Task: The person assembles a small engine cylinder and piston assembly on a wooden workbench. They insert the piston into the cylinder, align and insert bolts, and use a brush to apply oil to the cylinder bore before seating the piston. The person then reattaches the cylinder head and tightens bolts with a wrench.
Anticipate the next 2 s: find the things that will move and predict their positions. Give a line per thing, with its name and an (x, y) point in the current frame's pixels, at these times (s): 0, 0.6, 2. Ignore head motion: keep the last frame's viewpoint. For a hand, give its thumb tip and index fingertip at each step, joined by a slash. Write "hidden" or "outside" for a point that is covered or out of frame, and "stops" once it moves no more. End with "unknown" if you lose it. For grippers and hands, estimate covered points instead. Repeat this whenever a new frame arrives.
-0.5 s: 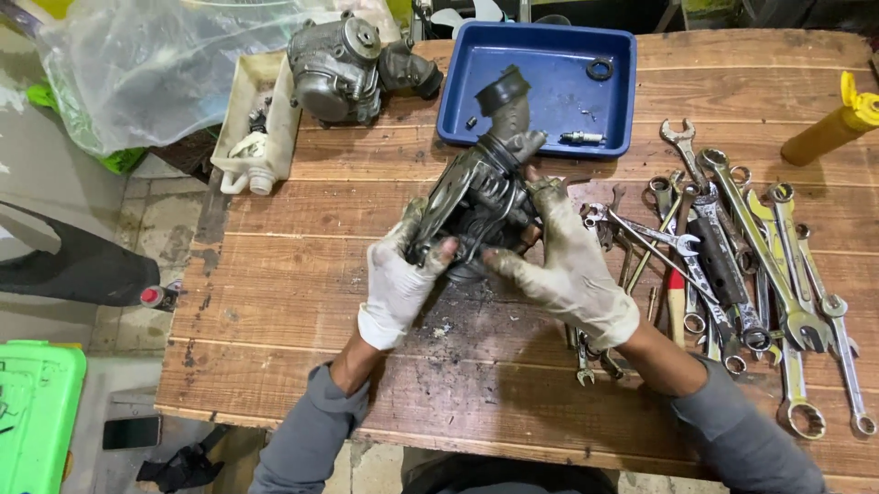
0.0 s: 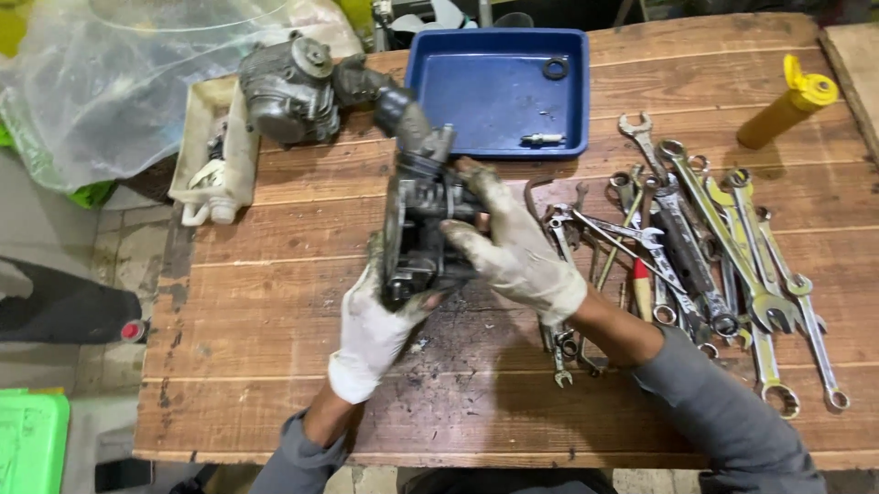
metal cylinder head with intake pipe: (426, 226) (376, 218) (437, 272)
left hand: (441, 297)/(389, 234) (342, 185)/(377, 179) (374, 268)/(377, 269)
right hand: (434, 229)/(442, 162) (394, 202)/(396, 154) (416, 244)/(379, 218)

